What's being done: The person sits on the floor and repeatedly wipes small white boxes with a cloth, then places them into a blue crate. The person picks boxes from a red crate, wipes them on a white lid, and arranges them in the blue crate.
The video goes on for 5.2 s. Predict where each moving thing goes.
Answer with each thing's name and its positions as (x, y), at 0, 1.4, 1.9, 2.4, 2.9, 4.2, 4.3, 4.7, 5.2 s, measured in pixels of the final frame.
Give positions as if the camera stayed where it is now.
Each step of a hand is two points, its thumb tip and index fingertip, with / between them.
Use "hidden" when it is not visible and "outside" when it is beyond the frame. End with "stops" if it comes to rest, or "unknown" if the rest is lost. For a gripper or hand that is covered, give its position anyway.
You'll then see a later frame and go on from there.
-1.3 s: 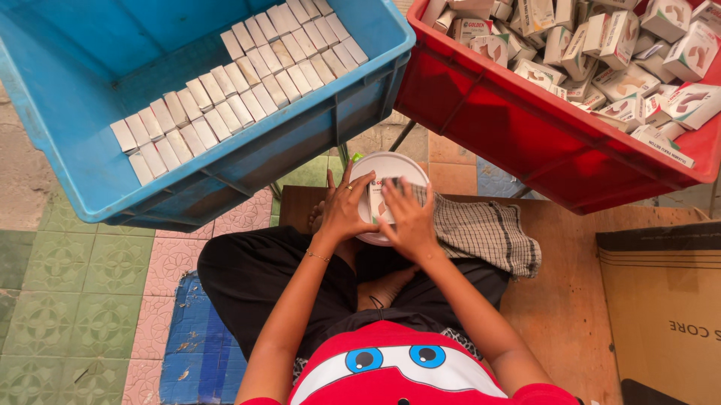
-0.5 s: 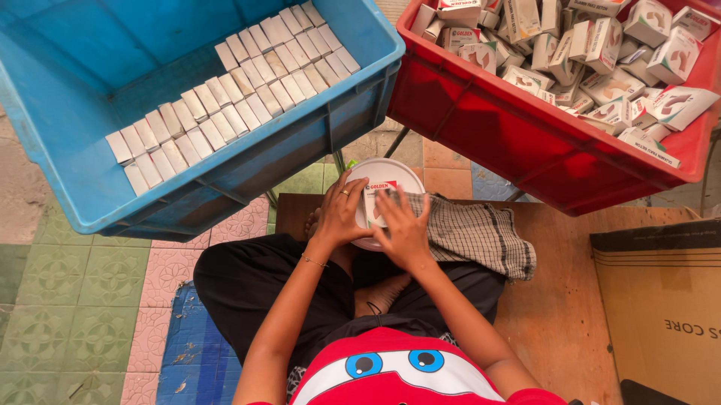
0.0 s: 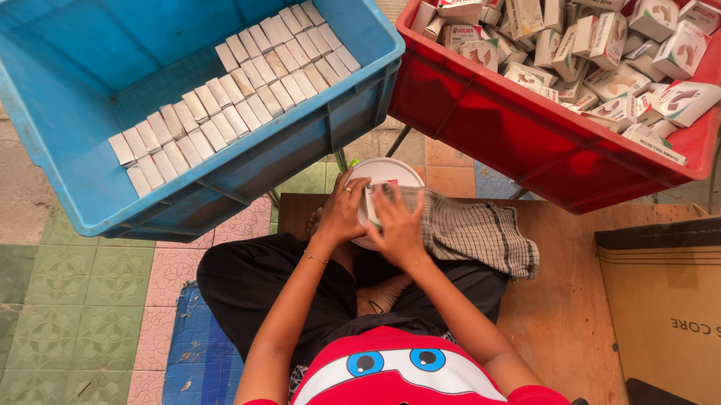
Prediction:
small white printed box: (381, 202) (373, 208) (375, 212) (372, 208) (376, 205) (374, 207) (374, 204) (375, 203) (359, 209)
left hand: (370, 229)/(369, 181) (392, 234)/(378, 179) (385, 238)/(378, 182) (381, 231)/(375, 181) (384, 235)/(377, 179) (375, 231)/(371, 180) (374, 227)/(370, 180) (378, 232)/(375, 179) (359, 241)/(346, 185)
right hand: (366, 222)/(371, 194) (411, 213)/(407, 209) (383, 222)/(375, 205) (373, 214)/(371, 193) (373, 241)/(377, 215) (374, 224)/(371, 195) (369, 219)/(370, 193) (378, 252)/(374, 222) (362, 258)/(365, 217)

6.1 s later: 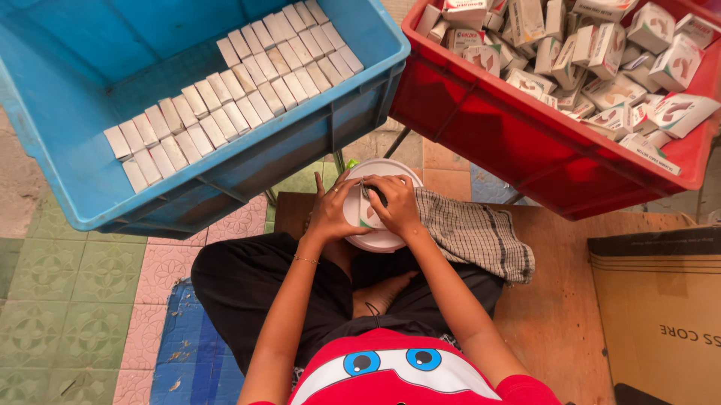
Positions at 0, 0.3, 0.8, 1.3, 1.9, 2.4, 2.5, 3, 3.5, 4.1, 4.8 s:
small white printed box: (373, 207) (376, 206) (377, 207) (378, 203) (378, 193) (376, 187) (374, 188) (378, 193) stops
left hand: (371, 233)/(361, 180) (371, 235)/(362, 181) (371, 236)/(366, 183) (381, 233)/(361, 189) (388, 222)/(353, 185) (386, 219)/(353, 180) (384, 219)/(353, 180) (374, 226)/(358, 186) (373, 231)/(360, 184) stops
right hand: (367, 193)/(363, 183) (382, 191)/(382, 181) (377, 231)/(384, 200) (369, 249)/(385, 215) (374, 247)/(400, 216) (385, 225)/(409, 199) (373, 241)/(395, 210) (359, 237)/(367, 203) (377, 216)/(382, 191) (353, 242)/(364, 205) (356, 243)/(363, 207)

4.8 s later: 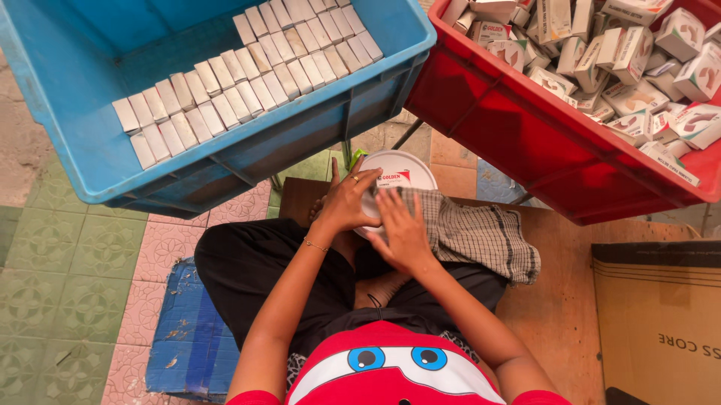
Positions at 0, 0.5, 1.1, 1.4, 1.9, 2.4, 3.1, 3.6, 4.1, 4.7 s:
small white printed box: (393, 189) (394, 197) (396, 194) (396, 194) (393, 198) (397, 195) (395, 194) (400, 205) (409, 200) (392, 208)
checkered cloth: (473, 233) (478, 234) (475, 234) (473, 233) (477, 233) (480, 232) (476, 232) (485, 235) stops
left hand: (381, 224)/(382, 172) (383, 227)/(384, 174) (383, 226)/(384, 174) (382, 226)/(384, 176) (386, 227)/(385, 174) (388, 229)/(386, 174) (383, 228)/(385, 174) (399, 239)/(403, 179) (405, 231)/(419, 178) (393, 243)/(400, 183)
right hand: (364, 234)/(374, 197) (385, 227)/(393, 196) (369, 240)/(379, 206) (364, 230)/(379, 193) (384, 208)/(394, 181) (382, 247)/(387, 218) (370, 237)/(372, 207) (401, 242)/(406, 216) (414, 243)/(412, 215) (402, 242)/(389, 216)

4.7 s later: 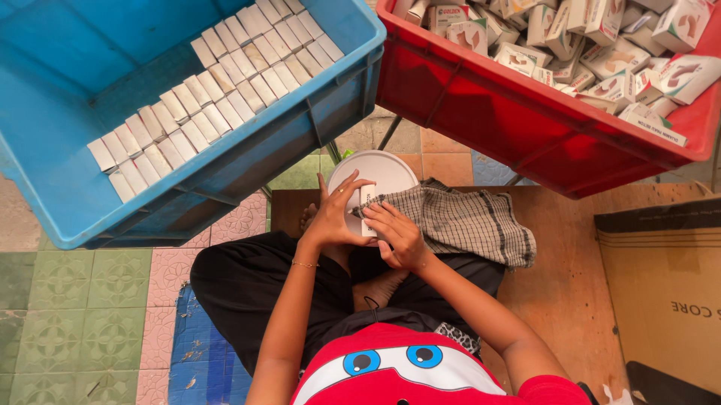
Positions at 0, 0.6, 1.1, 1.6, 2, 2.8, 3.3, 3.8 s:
small white printed box: (367, 210) (358, 218) (353, 205) (360, 212) (366, 204) (369, 203) (364, 201) (362, 201)
checkered cloth: (464, 222) (457, 224) (459, 226) (458, 224) (459, 225) (463, 224) (467, 229) (443, 203)
left hand: (374, 245)/(372, 184) (364, 245)/(357, 187) (365, 238)/(345, 177) (361, 242)/(346, 178) (365, 235)/(353, 180) (371, 234)/(352, 181) (367, 232)/(344, 180) (354, 201)/(343, 193)
right hand: (379, 244)/(364, 219) (367, 226)/(352, 191) (375, 226)/(367, 187) (359, 244)/(354, 204) (359, 239)/(361, 203) (353, 235)/(359, 197) (377, 190)/(381, 161) (371, 206)/(380, 184)

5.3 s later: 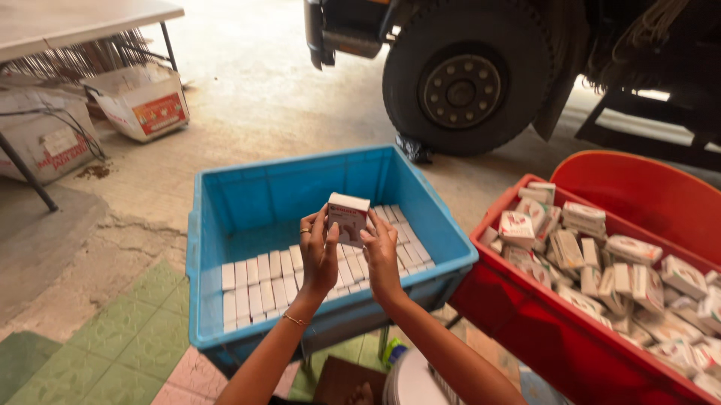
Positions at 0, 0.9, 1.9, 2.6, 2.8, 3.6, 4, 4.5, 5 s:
small white printed box: (348, 219) (325, 216) (323, 225) hidden hidden hidden hidden hidden hidden
left hand: (333, 226)/(326, 206) (334, 209)/(323, 213) (319, 234)/(315, 231) (359, 187)/(358, 191) (419, 216)/(420, 210) (614, 252)/(602, 258) (656, 259)/(628, 262) (669, 274)/(632, 263) (672, 275)/(632, 268)
right hand: (361, 231)/(370, 206) (325, 201)/(325, 214) (318, 220)/(330, 222) (362, 191)/(356, 182) (440, 246)/(434, 241) (640, 290)/(646, 298) (646, 291)/(657, 303) (627, 292)/(633, 299) (638, 292)/(644, 306)

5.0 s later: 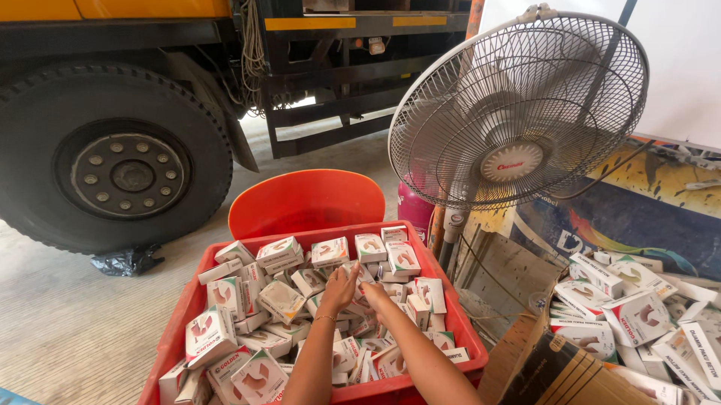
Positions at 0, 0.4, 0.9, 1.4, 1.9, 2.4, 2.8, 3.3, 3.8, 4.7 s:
small white printed box: (359, 282) (359, 285) (363, 273) (341, 269) outside outside outside outside outside outside
left hand: (360, 264)/(342, 270) (354, 266)/(337, 269) (370, 263)/(357, 268) (369, 302)/(327, 273) outside outside outside outside outside outside
right hand: (359, 285)/(373, 286) (360, 288)/(379, 285) (369, 269)/(375, 280) (362, 266)/(354, 256) (276, 395)/(254, 359) outside outside outside outside outside

